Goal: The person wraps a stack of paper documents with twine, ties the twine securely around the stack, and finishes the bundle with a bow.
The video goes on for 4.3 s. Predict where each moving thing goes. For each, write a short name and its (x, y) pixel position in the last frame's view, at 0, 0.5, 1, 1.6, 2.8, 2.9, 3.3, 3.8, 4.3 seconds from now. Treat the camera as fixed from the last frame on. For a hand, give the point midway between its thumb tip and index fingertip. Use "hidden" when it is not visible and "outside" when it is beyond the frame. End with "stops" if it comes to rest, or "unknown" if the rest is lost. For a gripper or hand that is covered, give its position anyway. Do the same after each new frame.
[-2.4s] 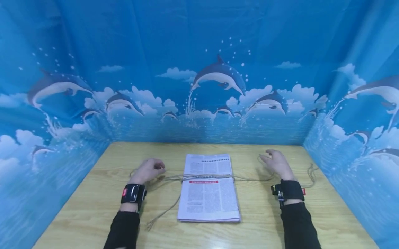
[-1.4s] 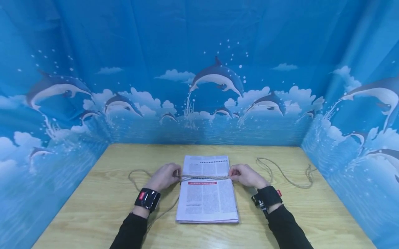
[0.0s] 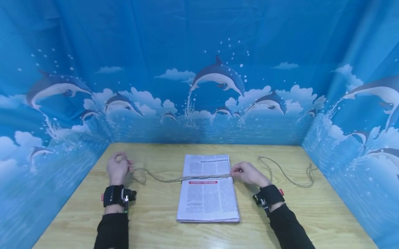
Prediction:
right hand: (231, 175) (227, 177) (225, 175) (232, 177) (230, 170) (230, 170) (226, 168) (217, 165) (222, 162)

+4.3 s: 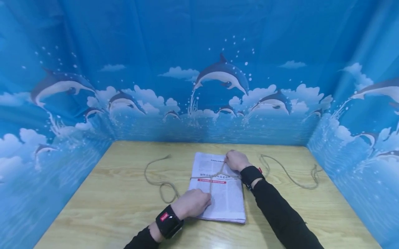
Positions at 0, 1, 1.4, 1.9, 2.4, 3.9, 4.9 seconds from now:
stack of printed papers: (216, 187) (210, 174) (207, 175) (210, 174) (210, 174) (208, 167) (213, 153)
long brown twine: (216, 176) (212, 170) (212, 172) (212, 170) (213, 170) (213, 166) (214, 156)
left hand: (209, 205) (180, 178) (175, 170) (173, 169) (176, 170) (175, 161) (178, 156)
right hand: (225, 162) (238, 172) (237, 180) (237, 171) (242, 173) (237, 173) (243, 153)

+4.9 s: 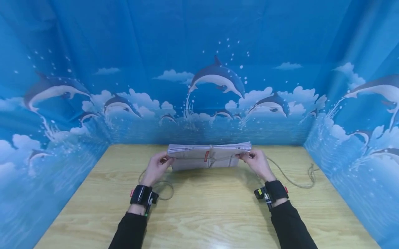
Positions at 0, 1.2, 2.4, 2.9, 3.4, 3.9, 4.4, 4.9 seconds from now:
stack of printed papers: (209, 156) (215, 183) stops
long brown twine: (211, 159) (212, 179) (215, 181) (215, 181) (215, 180) (215, 179) (215, 178) (215, 172)
left hand: (174, 160) (173, 185) (175, 180) (166, 173) (173, 161) (176, 148) (193, 136) (218, 128)
right hand: (239, 156) (254, 182) (249, 172) (257, 171) (253, 157) (254, 146) (262, 142) (268, 140)

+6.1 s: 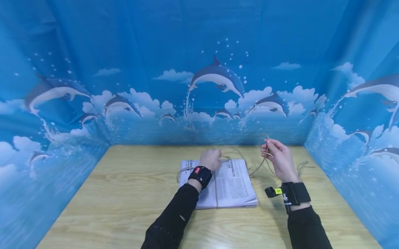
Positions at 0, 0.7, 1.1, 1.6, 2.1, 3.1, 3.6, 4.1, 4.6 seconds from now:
long brown twine: (231, 163) (243, 166) (243, 163) (242, 160) (241, 158) (221, 164) (217, 166) stops
left hand: (219, 162) (243, 170) (239, 162) (238, 143) (237, 144) (196, 126) (179, 149) (182, 148) (193, 156)
right hand: (265, 141) (258, 145) (258, 141) (251, 146) (248, 150) (243, 158) (242, 160) (244, 158) (226, 177)

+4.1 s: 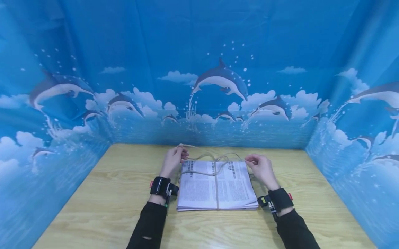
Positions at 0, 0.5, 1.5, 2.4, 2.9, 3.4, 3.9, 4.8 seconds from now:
left hand: (184, 148) (195, 157) (211, 175) (209, 178) (210, 179) (212, 178) (209, 179) (215, 161)
right hand: (245, 160) (228, 179) (219, 178) (217, 180) (218, 179) (218, 179) (221, 183) (254, 177)

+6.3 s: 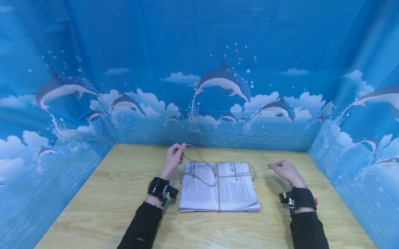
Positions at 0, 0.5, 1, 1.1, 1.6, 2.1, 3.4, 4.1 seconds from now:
left hand: (182, 148) (175, 150) (171, 153) (169, 154) (165, 154) (153, 154) (184, 174) (186, 176)
right hand: (270, 169) (274, 164) (273, 157) (272, 157) (253, 163) (262, 164) (245, 179) (249, 180)

